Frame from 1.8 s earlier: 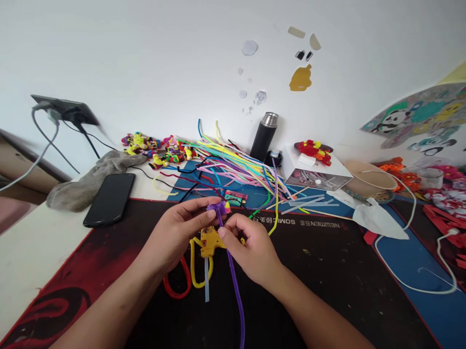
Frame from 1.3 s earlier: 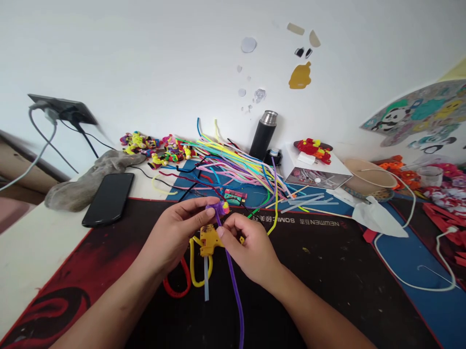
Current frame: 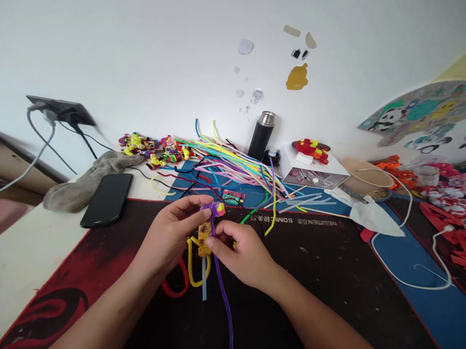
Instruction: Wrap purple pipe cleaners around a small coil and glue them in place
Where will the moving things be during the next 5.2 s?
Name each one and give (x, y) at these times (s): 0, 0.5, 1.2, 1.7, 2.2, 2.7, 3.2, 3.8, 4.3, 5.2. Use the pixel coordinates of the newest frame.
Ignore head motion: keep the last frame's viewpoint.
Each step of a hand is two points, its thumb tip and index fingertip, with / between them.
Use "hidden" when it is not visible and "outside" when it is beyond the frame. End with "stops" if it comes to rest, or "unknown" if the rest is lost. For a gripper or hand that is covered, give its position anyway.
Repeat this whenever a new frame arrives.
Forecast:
purple pipe cleaner coil: (213, 210) (214, 216) (217, 232) (220, 242) (221, 245) (217, 236) (211, 226) (210, 216) (212, 213) (212, 209)
left hand: (217, 208)/(212, 200) (213, 213)/(211, 200) (220, 231)/(216, 216) (224, 242)/(220, 226) (219, 248)/(220, 233) (217, 238)/(216, 227) (211, 226)/(209, 214) (213, 217)/(201, 203) (215, 213)/(201, 197) (210, 208)/(199, 194)
right hand: (206, 240)/(210, 247) (208, 237)/(214, 244) (218, 233)/(222, 238) (224, 231)/(220, 232) (226, 227)/(223, 229) (225, 228)/(223, 231) (218, 233)/(221, 242) (215, 229)/(216, 240) (212, 231)/(213, 243) (209, 233)/(211, 244)

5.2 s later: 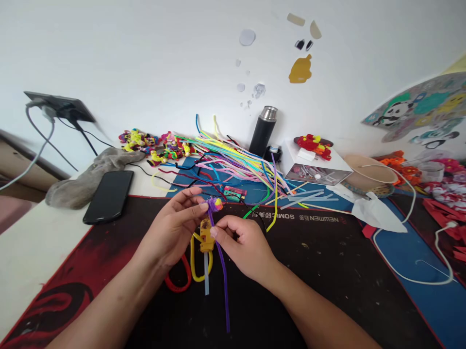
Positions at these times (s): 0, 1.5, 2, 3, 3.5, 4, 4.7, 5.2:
purple pipe cleaner coil: (213, 206) (219, 239) (214, 232) (213, 212) (213, 211) (216, 213) (215, 227) (219, 241)
left hand: (212, 204)/(201, 191) (221, 239)/(216, 220) (218, 234)/(214, 220) (214, 209)/(201, 197) (217, 209)/(201, 196) (215, 209)/(203, 198) (217, 220)/(207, 210) (223, 242)/(213, 228)
right hand: (211, 229)/(213, 240) (223, 225)/(224, 230) (225, 222)/(229, 230) (214, 228)/(217, 239) (212, 230)/(215, 240) (210, 231)/(214, 242) (217, 230)/(223, 238) (222, 226)/(220, 229)

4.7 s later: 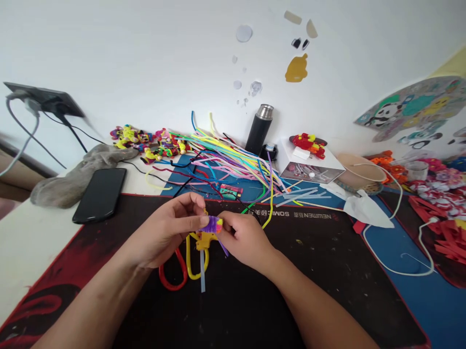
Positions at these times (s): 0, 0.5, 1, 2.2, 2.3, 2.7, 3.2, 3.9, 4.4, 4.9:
purple pipe cleaner coil: (211, 225) (215, 239) (209, 230) (209, 208) (209, 208) (208, 207) (206, 202) (210, 205) (213, 210) (212, 217)
left hand: (213, 218)/(203, 208) (219, 240)/(209, 226) (214, 231)/(208, 222) (213, 210)/(218, 203) (212, 209)/(217, 204) (211, 209)/(216, 204) (209, 199)/(207, 196) (213, 200)/(208, 195) (216, 205)/(211, 199) (216, 212)/(213, 207)
right hand: (213, 228)/(220, 235) (219, 224)/(217, 227) (222, 222)/(222, 229) (222, 213)/(227, 225) (224, 212)/(229, 223) (219, 214)/(225, 226) (213, 219)/(222, 229) (210, 225)/(215, 235) (214, 223)/(218, 231) (218, 224)/(225, 231)

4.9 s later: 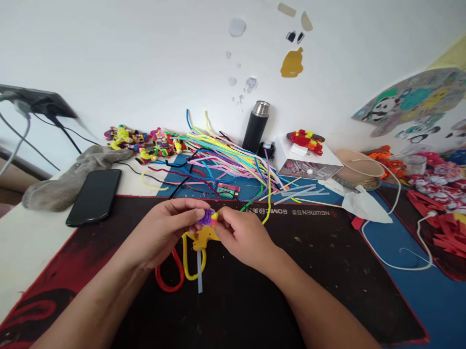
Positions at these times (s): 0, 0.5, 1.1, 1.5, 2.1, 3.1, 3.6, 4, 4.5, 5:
purple pipe cleaner coil: (208, 217) (207, 221) (209, 230) (206, 224) (202, 216) (207, 210) (210, 209) (212, 208) (213, 210) (209, 212)
left hand: (211, 212)/(208, 207) (213, 217)/(209, 209) (216, 228)/(216, 226) (213, 227)/(213, 222) (209, 217)/(209, 215) (212, 209)/(208, 208) (213, 207)/(208, 207) (213, 208)/(209, 207) (212, 207)/(214, 200) (219, 217)/(218, 206)
right hand: (215, 223)/(221, 230) (216, 223)/(216, 228) (218, 221)/(215, 222) (218, 220)/(216, 222) (217, 220)/(214, 224) (212, 214)/(217, 221) (216, 210)/(226, 222) (216, 211)/(220, 223) (213, 210)/(218, 220) (210, 215)/(220, 224)

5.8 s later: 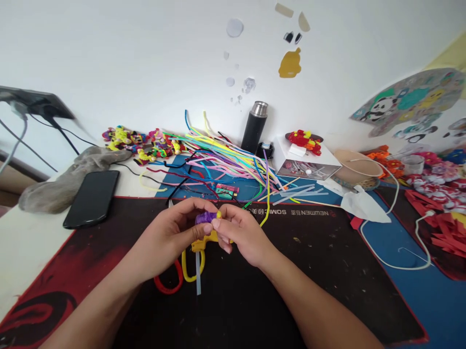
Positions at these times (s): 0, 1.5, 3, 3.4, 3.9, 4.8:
purple pipe cleaner coil: (208, 219) (202, 211) (185, 196) (183, 194) (178, 192) (205, 216)
left hand: (219, 223)/(218, 214) (210, 216)/(210, 205) (197, 197)/(196, 192) (195, 195)/(194, 190) (190, 193)/(190, 186) (213, 222)/(216, 212)
right hand: (207, 222)/(222, 227) (220, 204)/(217, 225) (203, 228)/(208, 216) (204, 248)/(205, 228) (212, 240)/(207, 229) (215, 215)/(213, 211)

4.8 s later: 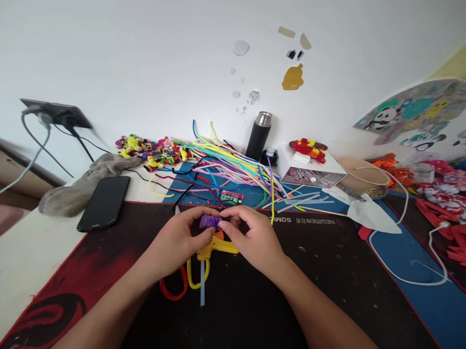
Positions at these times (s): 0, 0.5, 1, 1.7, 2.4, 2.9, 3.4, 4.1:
purple pipe cleaner coil: (210, 222) (211, 223) (214, 230) (216, 228) (217, 228) (219, 227) (221, 223) (216, 218)
left hand: (218, 228)/(222, 219) (218, 229)/(221, 219) (223, 236)/(229, 232) (226, 230)/(222, 227) (221, 229)/(220, 231) (226, 229)/(217, 218) (229, 229)/(226, 217) (221, 217)/(221, 208)
right hand: (221, 221)/(219, 218) (224, 221)/(220, 222) (225, 220)/(221, 226) (227, 218)/(223, 225) (227, 219)/(224, 227) (226, 218)/(223, 223) (231, 212)/(228, 218) (227, 210)/(230, 219)

